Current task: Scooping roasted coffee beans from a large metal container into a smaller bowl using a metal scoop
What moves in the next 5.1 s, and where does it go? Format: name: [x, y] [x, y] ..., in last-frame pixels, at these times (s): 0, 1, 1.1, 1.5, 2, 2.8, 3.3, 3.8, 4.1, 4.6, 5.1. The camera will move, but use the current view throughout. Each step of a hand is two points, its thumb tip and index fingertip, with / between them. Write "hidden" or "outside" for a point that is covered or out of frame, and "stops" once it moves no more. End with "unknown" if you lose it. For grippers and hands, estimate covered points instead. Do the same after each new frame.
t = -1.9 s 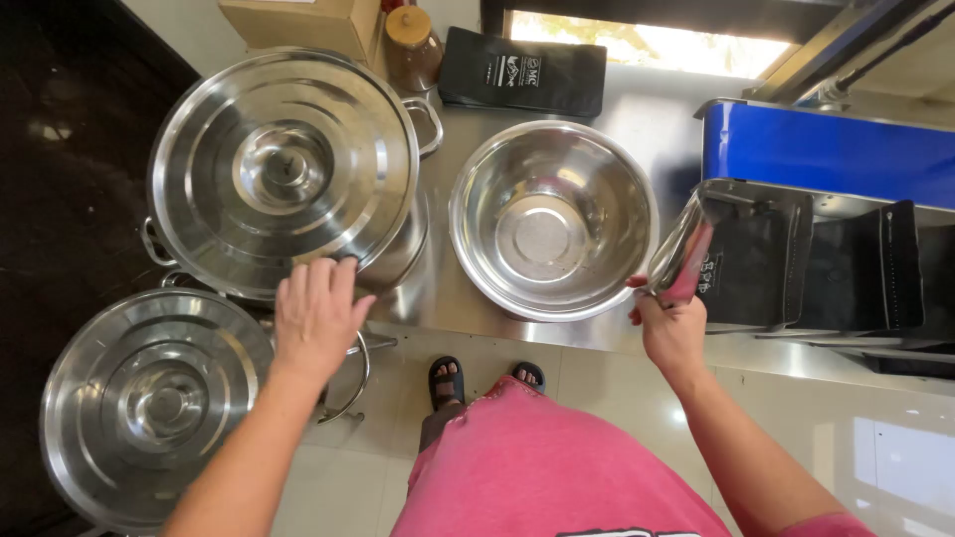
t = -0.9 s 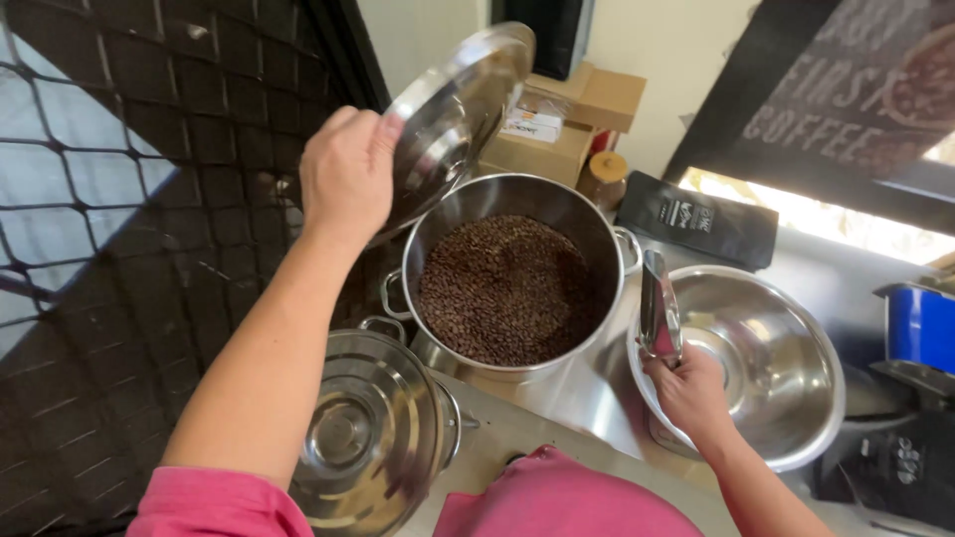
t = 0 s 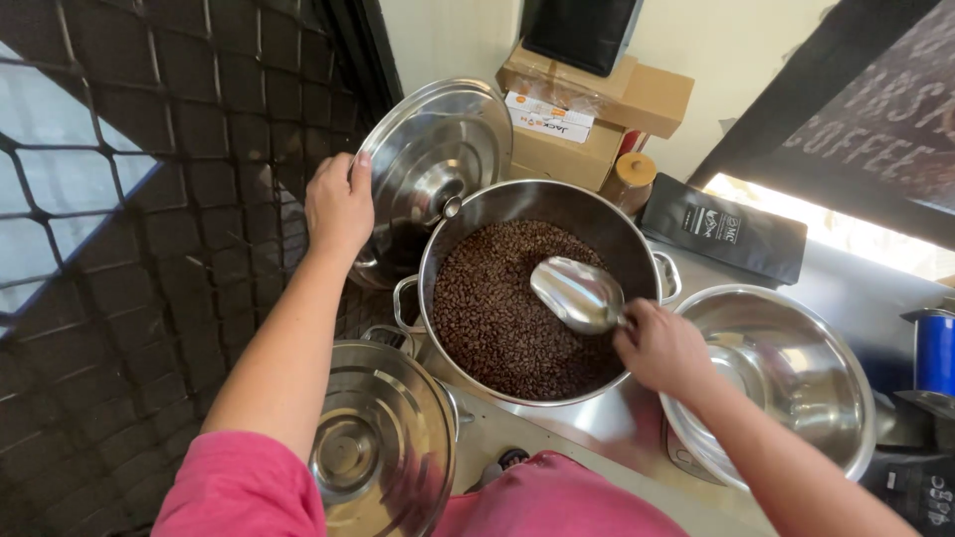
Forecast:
metal scoop: [580, 295] [567, 277] [546, 293] [524, 307] [555, 303] [587, 312] [603, 314] [747, 367] [752, 386] [584, 269] [520, 310]
left hand: [362, 157]/[359, 174] [460, 288]/[444, 260] [459, 288]/[443, 261] [462, 283]/[443, 259] [477, 295]/[449, 270] [465, 295]/[445, 274] [470, 294]/[446, 277] [466, 294]/[445, 279] [462, 296]/[452, 281] [469, 302]/[457, 283] [469, 300]/[456, 281]
right hand: [617, 335]/[628, 323] [596, 279]/[599, 275] [572, 303]/[572, 302] [562, 311]/[558, 304] [605, 313]/[600, 300] [627, 324]/[623, 311] [648, 331]/[640, 316] [805, 399]/[795, 383] [813, 410]/[803, 405] [617, 269]/[616, 264] [559, 308]/[556, 303]

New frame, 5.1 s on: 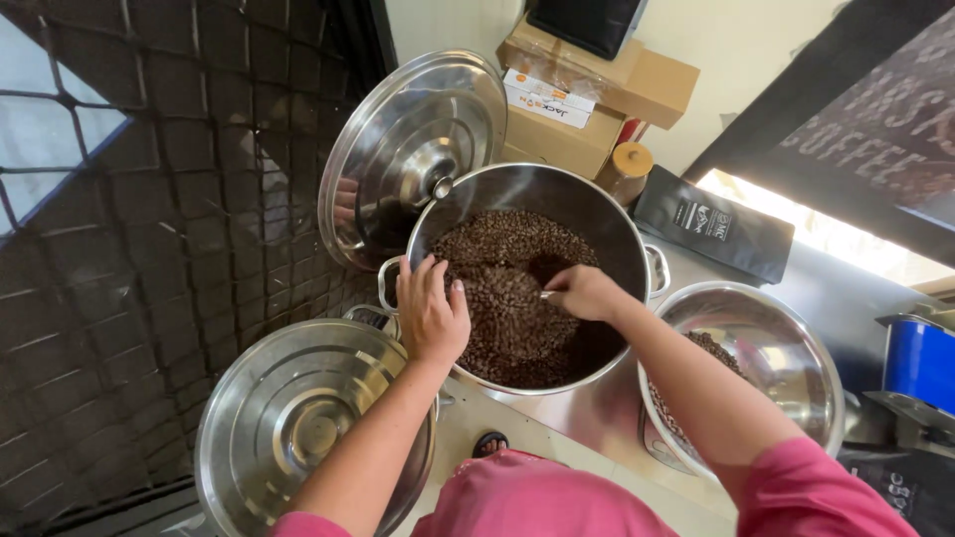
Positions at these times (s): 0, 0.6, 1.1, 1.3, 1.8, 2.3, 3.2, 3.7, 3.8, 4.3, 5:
metal scoop: [507, 295] [550, 284] [567, 286] [585, 282] [733, 339] [751, 340] [505, 292] [531, 291] [532, 290] [620, 290] [744, 356]
right hand: [547, 296]/[544, 290] [597, 298]/[594, 287] [617, 306]/[612, 296] [641, 310]/[633, 303] [784, 379]/[775, 373] [800, 388]/[804, 375] [547, 292]/[544, 286] [579, 300]/[574, 290] [582, 301]/[576, 291] [684, 319]/[675, 304] [798, 394]/[797, 384]

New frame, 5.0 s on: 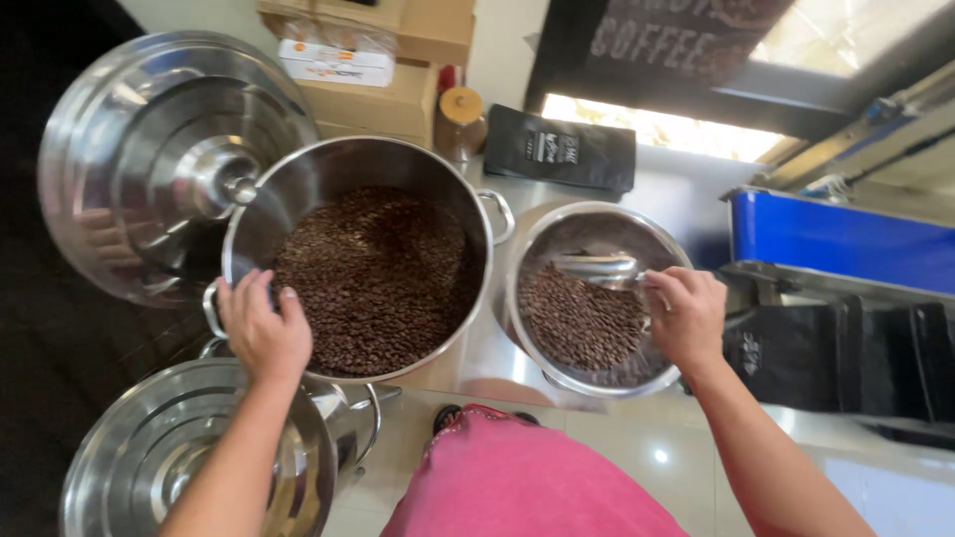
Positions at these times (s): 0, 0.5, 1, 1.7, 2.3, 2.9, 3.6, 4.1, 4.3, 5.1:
metal scoop: [600, 268] [405, 214] [358, 274] [384, 263] [497, 245] [593, 257] [366, 293] [375, 262] [381, 272] [420, 256]
right hand: [652, 289]/[647, 280] [425, 211]/[430, 211] [401, 261]/[395, 254] [434, 258]/[431, 249] [556, 260]/[550, 248] [647, 276]/[640, 268] [392, 282]/[389, 282] [421, 257]/[420, 248] [428, 269]/[427, 260] [483, 266]/[474, 256]

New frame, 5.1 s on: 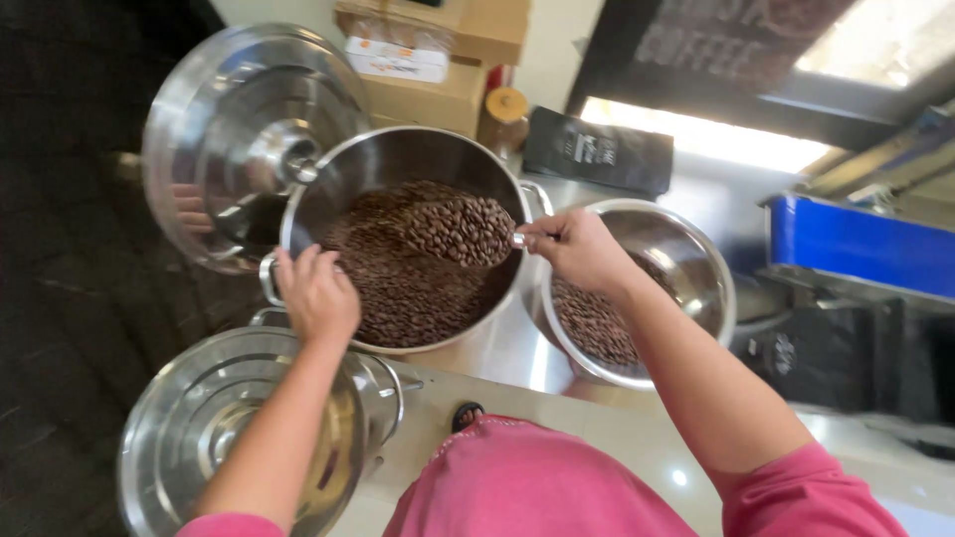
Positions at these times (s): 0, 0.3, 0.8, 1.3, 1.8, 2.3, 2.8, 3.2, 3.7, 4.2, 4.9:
metal scoop: [466, 231] [587, 231] [661, 293] [664, 317] [668, 320] stops
right hand: [525, 243]/[517, 234] [647, 253]/[637, 246] [701, 314]/[699, 312] [709, 331]/[708, 331] [714, 335]/[711, 334] [717, 341]/[713, 341] [718, 342]/[714, 341] [720, 341]/[713, 341] [721, 342]/[716, 342] [722, 343]/[718, 341] [721, 337]/[717, 330]

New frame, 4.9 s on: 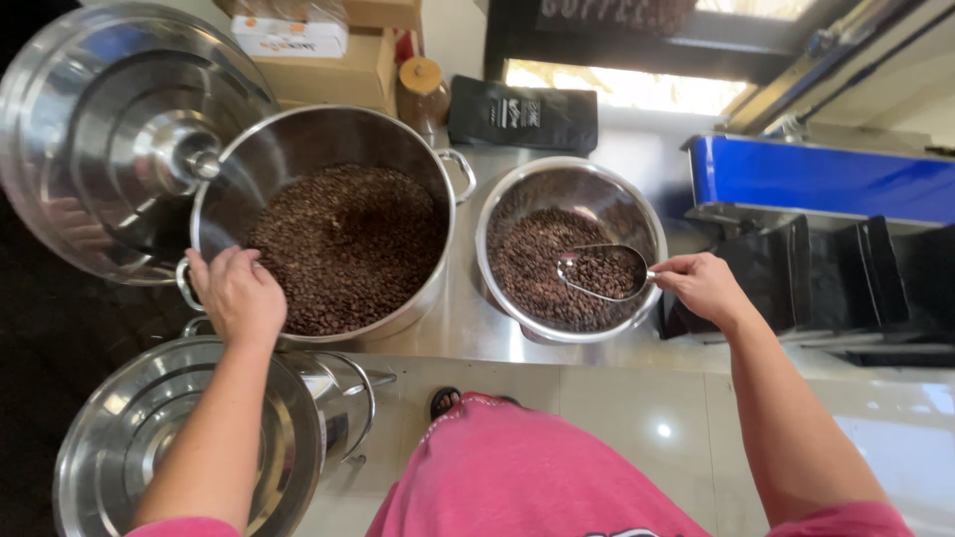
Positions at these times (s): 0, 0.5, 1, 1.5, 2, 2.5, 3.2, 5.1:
metal scoop: [607, 272] [425, 215] [346, 242] [386, 270] [256, 378] [222, 416] [205, 446] [596, 213]
steel pot lid: [185, 459] [185, 459] [208, 459] outside outside [7, 453] [3, 461] [3, 461]
left hand: [255, 264]/[257, 256] [286, 356]/[266, 334] [299, 519]/[298, 500] outside outside outside outside outside
right hand: [653, 276]/[651, 270] [482, 207]/[476, 199] [403, 248]/[401, 234] [436, 295]/[438, 280] [307, 370]/[302, 355] [244, 412]/[248, 407] [244, 432]/[242, 422] [641, 248]/[633, 236]

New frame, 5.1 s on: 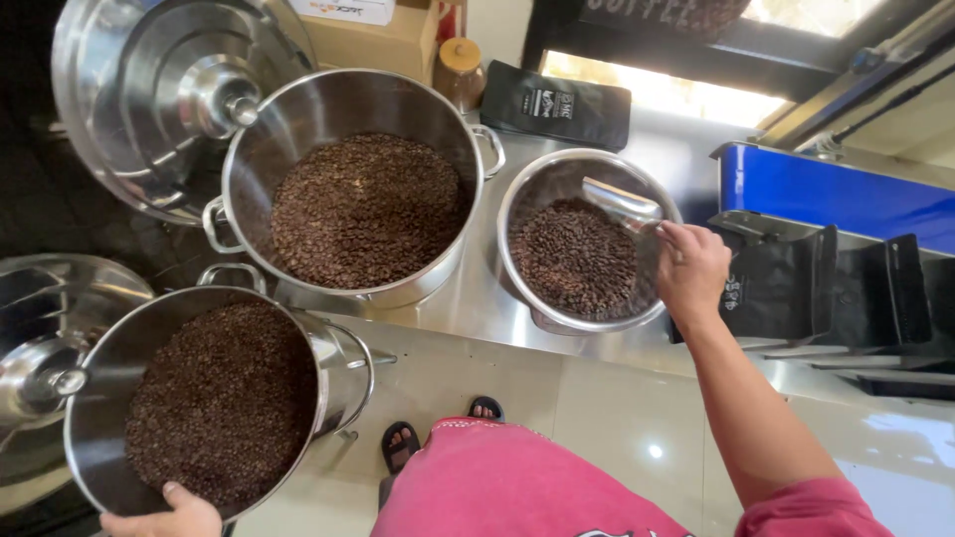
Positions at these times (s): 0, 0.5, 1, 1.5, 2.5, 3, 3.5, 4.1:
metal scoop: [624, 204] [244, 371] [260, 402] [226, 398] [292, 331] [600, 227] [499, 223] [246, 366]
left hand: [171, 489]/[102, 519] [164, 498]/[107, 509] [167, 500]/[118, 507] stops
right hand: [665, 243]/[659, 231] [293, 354]/[279, 346] [278, 391]/[278, 389] [264, 383]/[270, 379] [357, 328]/[350, 324] [640, 256]/[640, 243] [550, 255]/[544, 241] [269, 360]/[278, 360]

